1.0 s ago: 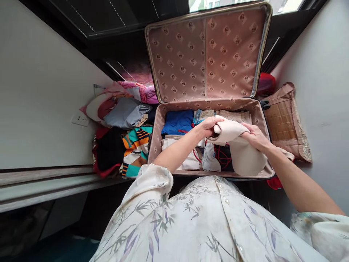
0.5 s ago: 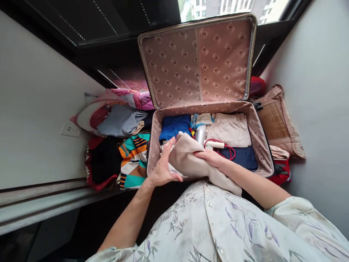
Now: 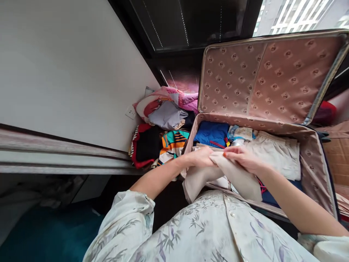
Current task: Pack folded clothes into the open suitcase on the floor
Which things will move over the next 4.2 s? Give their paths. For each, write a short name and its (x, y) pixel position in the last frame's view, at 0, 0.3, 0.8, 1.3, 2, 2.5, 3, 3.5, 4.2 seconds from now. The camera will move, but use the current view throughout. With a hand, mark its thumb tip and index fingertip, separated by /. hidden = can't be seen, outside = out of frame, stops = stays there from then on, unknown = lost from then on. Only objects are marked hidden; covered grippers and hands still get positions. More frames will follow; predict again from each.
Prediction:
beige folded garment: (218, 173) (170, 97) (163, 107) (157, 117) stops
hair dryer with red cord: (238, 153) (238, 153) (235, 152) (236, 151) outside (347, 149) (328, 150) (339, 167) (339, 167)
left hand: (218, 166)/(217, 163) (151, 91)/(157, 91) unknown
right hand: (223, 154)/(224, 158) (250, 142)/(249, 142) (248, 163)/(246, 157) (252, 163)/(246, 157) outside outside/(348, 161) (325, 154)/(322, 153) unknown

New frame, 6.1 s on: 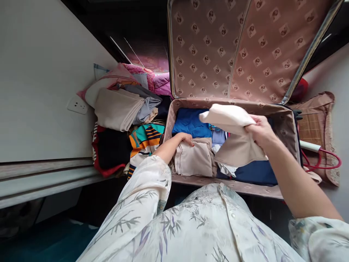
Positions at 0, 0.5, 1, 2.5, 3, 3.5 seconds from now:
beige elastic-waist shorts: (236, 135) (192, 156) (194, 159) hidden (117, 109) (117, 109)
cream and khaki folded clothes: (195, 158) (189, 164) (183, 171) hidden (112, 127) (112, 127)
small white cloth: (226, 169) (226, 169) (226, 169) (226, 159) (223, 159) (231, 159)
left hand: (195, 145)/(192, 143) (196, 139)/(193, 143) (192, 156)/(194, 152) unknown
right hand: (240, 128)/(234, 123) (194, 176)/(187, 163) (204, 174)/(197, 165) (217, 172)/(212, 167) (224, 164)/(225, 149) (236, 160)/(234, 149)

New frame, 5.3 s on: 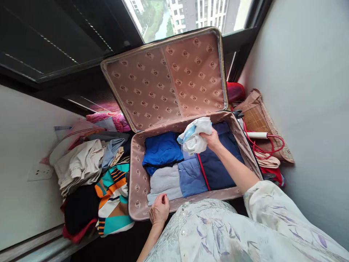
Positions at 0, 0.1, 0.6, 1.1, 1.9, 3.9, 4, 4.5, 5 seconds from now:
small white cloth: (197, 140) (219, 140) (301, 175) (279, 176) (270, 167) stops
small blue and beige patterned cloth: (191, 131) (210, 131) (290, 159) (269, 163) (284, 174) stops
navy garment with red stripe: (219, 162) (219, 162) (219, 162) (219, 162) (219, 162) (115, 165) (79, 168) (80, 161) (80, 161)
left hand: (164, 197)/(166, 196) (164, 196)/(166, 195) (167, 196)/(167, 197) (167, 196)/(168, 197) (167, 196)/(169, 197) (68, 189)/(83, 177) (22, 187)/(32, 182) (64, 202)/(60, 197) (126, 210)/(129, 205)
right hand: (197, 133)/(200, 128) (222, 132)/(224, 124) (307, 168)/(308, 160) (270, 164)/(268, 160) (230, 157)/(224, 150) (87, 166)/(102, 156) (61, 156)/(78, 151) (169, 150)/(177, 143) (156, 150)/(159, 149)

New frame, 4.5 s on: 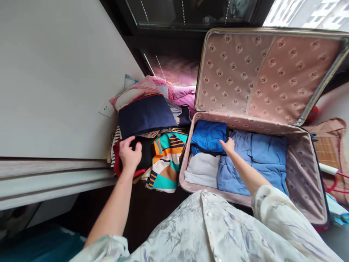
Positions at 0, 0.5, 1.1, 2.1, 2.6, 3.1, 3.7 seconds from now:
royal blue folded garment: (209, 136) (212, 137) hidden (186, 156) stops
light blue folded shirt: (233, 177) (233, 177) (233, 177) (236, 177) (275, 184) (274, 182) (274, 181)
light blue folded shirt: (270, 177) (270, 177) (270, 177) (270, 177) (270, 177) (272, 183) (275, 192)
left hand: (139, 143)/(136, 138) (190, 176)/(188, 172) (135, 171)/(127, 166) (227, 187)/(223, 167) (269, 184)/(259, 175) (269, 182)/(257, 176) (269, 186)/(255, 174)
right hand: (220, 139)/(227, 136) (212, 134)/(213, 134) unknown

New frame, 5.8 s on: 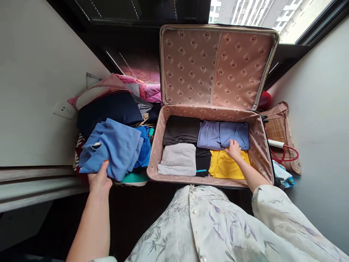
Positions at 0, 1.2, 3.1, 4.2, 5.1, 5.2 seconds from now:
periwinkle blue folded garment: (224, 135) (212, 135) (155, 128) (106, 142) stops
light grey folded garment: (178, 159) (178, 159) (178, 159) (177, 161) (179, 126) (183, 124)
left hand: (110, 158)/(100, 161) (161, 161)/(160, 160) (132, 140)/(150, 133) (145, 166)/(148, 166) (146, 163)/(148, 163) (148, 162)/(150, 162)
right hand: (226, 148)/(230, 140) (205, 151)/(203, 137) (165, 152)/(151, 131) (182, 157)/(185, 156) (189, 132)/(189, 126) (190, 127)/(193, 123)

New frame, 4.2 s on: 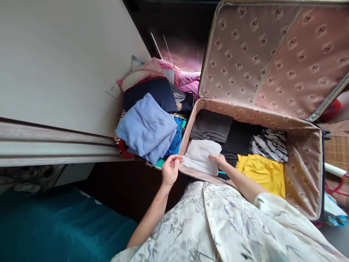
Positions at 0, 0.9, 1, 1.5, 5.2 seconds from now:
light grey folded garment: (202, 156) (214, 123) (215, 121) (215, 127) hidden
right hand: (209, 155)/(212, 155) (225, 132)/(225, 126) (224, 126)/(227, 122) (223, 122)/(225, 123) unknown

